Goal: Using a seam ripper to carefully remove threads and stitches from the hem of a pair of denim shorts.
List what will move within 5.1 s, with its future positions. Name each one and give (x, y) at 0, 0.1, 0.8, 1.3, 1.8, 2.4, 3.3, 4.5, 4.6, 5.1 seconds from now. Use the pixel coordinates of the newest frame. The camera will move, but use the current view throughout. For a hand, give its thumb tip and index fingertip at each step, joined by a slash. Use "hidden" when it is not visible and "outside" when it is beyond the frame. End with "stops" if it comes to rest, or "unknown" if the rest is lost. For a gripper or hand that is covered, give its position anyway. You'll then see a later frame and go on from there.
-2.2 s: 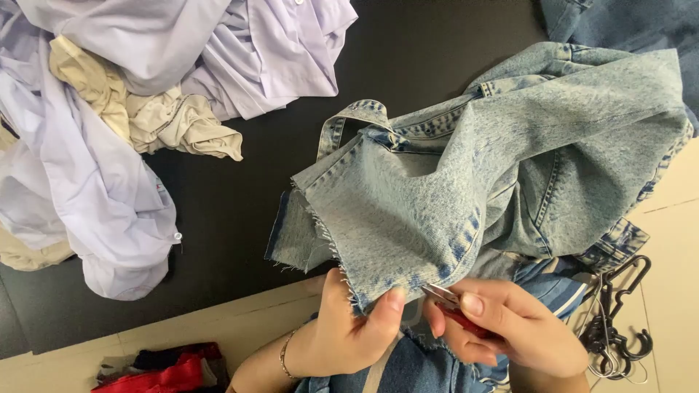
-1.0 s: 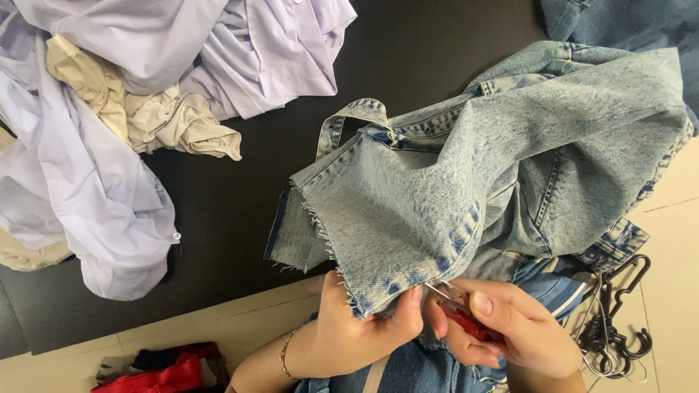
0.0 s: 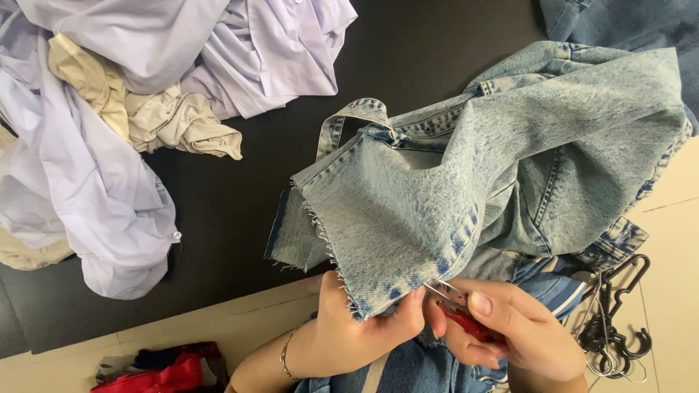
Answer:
light-wash denim shorts: (481, 175) (480, 175) (480, 174) (481, 173) (482, 172) (482, 171) (484, 205) (483, 199) stops
red-handled thread snips: (461, 313) (461, 313) (457, 308) (454, 306) (452, 304) (469, 302) outside outside outside (486, 373)
left hand: (418, 293)/(421, 282) (425, 293)/(390, 300) (421, 291)/(381, 315) (421, 297)/(403, 291) (424, 296)/(405, 304) (421, 293)/(412, 286) (443, 328)/(465, 310) (432, 321)/(448, 311) (396, 290)/(451, 308) (451, 326)/(448, 304)
right hand: (474, 298)/(440, 332) (476, 298)/(439, 333) (474, 305)/(435, 331) (466, 310)/(439, 320) (462, 308)/(441, 324) (494, 312)/(454, 287) (471, 346)/(472, 309) (478, 339)/(473, 307) (473, 340)/(475, 307) (479, 349)/(477, 299)

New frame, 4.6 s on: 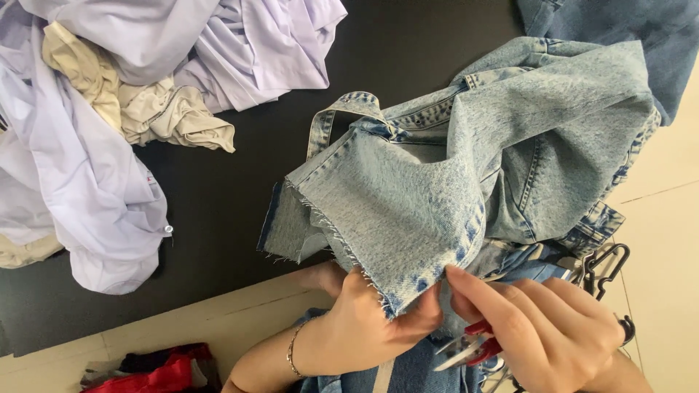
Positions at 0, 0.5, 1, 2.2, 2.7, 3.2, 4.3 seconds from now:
red-handled thread snips: (472, 347) (473, 326) (527, 297) (464, 302) (462, 301) (456, 294) (505, 306)
left hand: (387, 268)/(440, 281) (439, 288)/(437, 271) (431, 284)/(426, 274) (431, 296)/(424, 270) (438, 292)/(425, 277) (426, 280)/(423, 291) (435, 288)/(431, 273)
right hand: (459, 294)/(460, 264) (466, 304)/(463, 260) (490, 310)/(491, 315) (479, 281)/(431, 320) (478, 285)/(449, 324) (472, 311)/(438, 282) (468, 279)/(463, 269)

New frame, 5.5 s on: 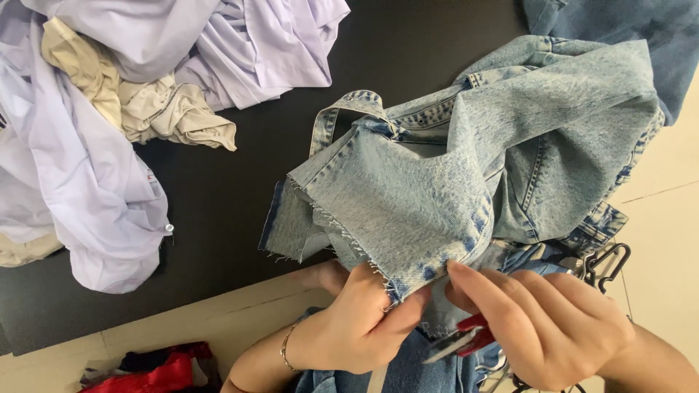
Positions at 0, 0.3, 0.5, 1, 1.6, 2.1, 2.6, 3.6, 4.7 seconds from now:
light-wash denim shorts: (470, 169) (469, 166) (470, 160) (471, 153) stops
red-handled thread snips: (465, 338) (547, 292) (556, 287) (512, 281) (457, 289) (461, 280) (481, 230) (449, 274) (446, 278)
left hand: (425, 291)/(406, 310) (420, 287)/(381, 311) (426, 287)/(389, 309) (413, 254)/(408, 255) (416, 267)/(394, 284) (408, 265)/(377, 298) (415, 266)/(379, 292) (413, 244)/(406, 232) (405, 261)/(407, 244)
right hand: (447, 296)/(458, 260) (508, 235)/(518, 224) (506, 248)/(499, 240) (461, 255)/(455, 235) (443, 260)/(432, 241) (436, 259)/(430, 240) (430, 241)/(418, 235) (458, 243)/(412, 289) (456, 248)/(410, 303)

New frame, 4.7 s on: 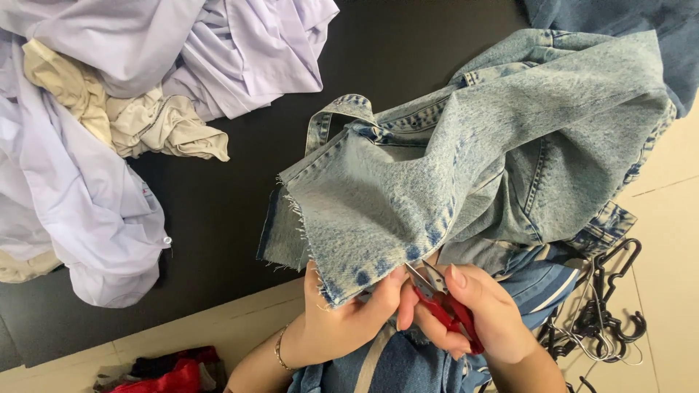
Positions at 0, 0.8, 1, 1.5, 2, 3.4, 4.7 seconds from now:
left hand: (400, 276)/(400, 261) (397, 280)/(402, 266) (397, 279)/(401, 265) (401, 277)/(402, 263) (399, 279)/(392, 300) (408, 287)/(407, 268) (404, 286)/(404, 268)
right hand: (449, 269)/(404, 323) (448, 269)/(408, 324) (449, 271)/(407, 323) (451, 271)/(411, 322) (450, 293)/(406, 324) (452, 292)/(411, 336) (452, 294)/(413, 337)

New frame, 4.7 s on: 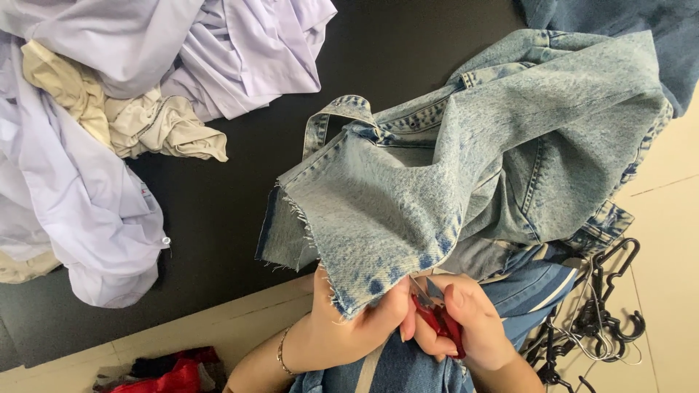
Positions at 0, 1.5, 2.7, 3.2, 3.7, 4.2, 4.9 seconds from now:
left hand: (401, 285)/(402, 266) (405, 283)/(394, 312) (411, 284)/(400, 332) (398, 285)/(390, 281) (402, 284)/(393, 310) (410, 281)/(397, 329) (416, 284)/(404, 317)

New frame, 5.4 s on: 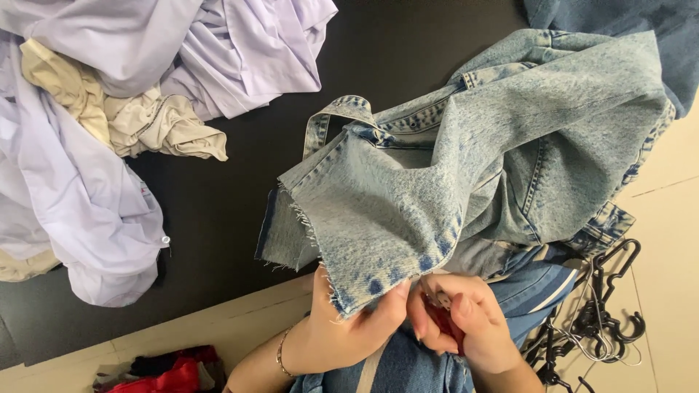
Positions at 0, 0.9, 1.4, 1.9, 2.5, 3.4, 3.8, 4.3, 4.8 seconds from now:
light-wash denim shorts: (464, 167) (463, 179) (458, 172) (460, 168) (456, 178) (454, 178) (455, 180) (453, 177) (457, 174)
red-handled thread snips: (440, 312) (462, 322) (500, 275) (480, 286) (412, 340) (438, 321) (423, 315) (468, 269) (445, 286)
left hand: (404, 289)/(400, 272) (405, 284)/(417, 278) (389, 260)/(415, 245) (334, 265)/(394, 262) (400, 266)/(391, 267) (392, 270)/(372, 267) (391, 285)/(385, 288) (391, 282)/(381, 288) (394, 282)/(396, 269)
right hand: (461, 297)/(420, 330) (443, 283)/(430, 278) (450, 260)/(475, 263) (423, 269)/(425, 257) (408, 294)/(405, 265) (406, 288)/(402, 254) (428, 280)/(414, 252) (437, 297)/(451, 217) (431, 303)/(441, 256)

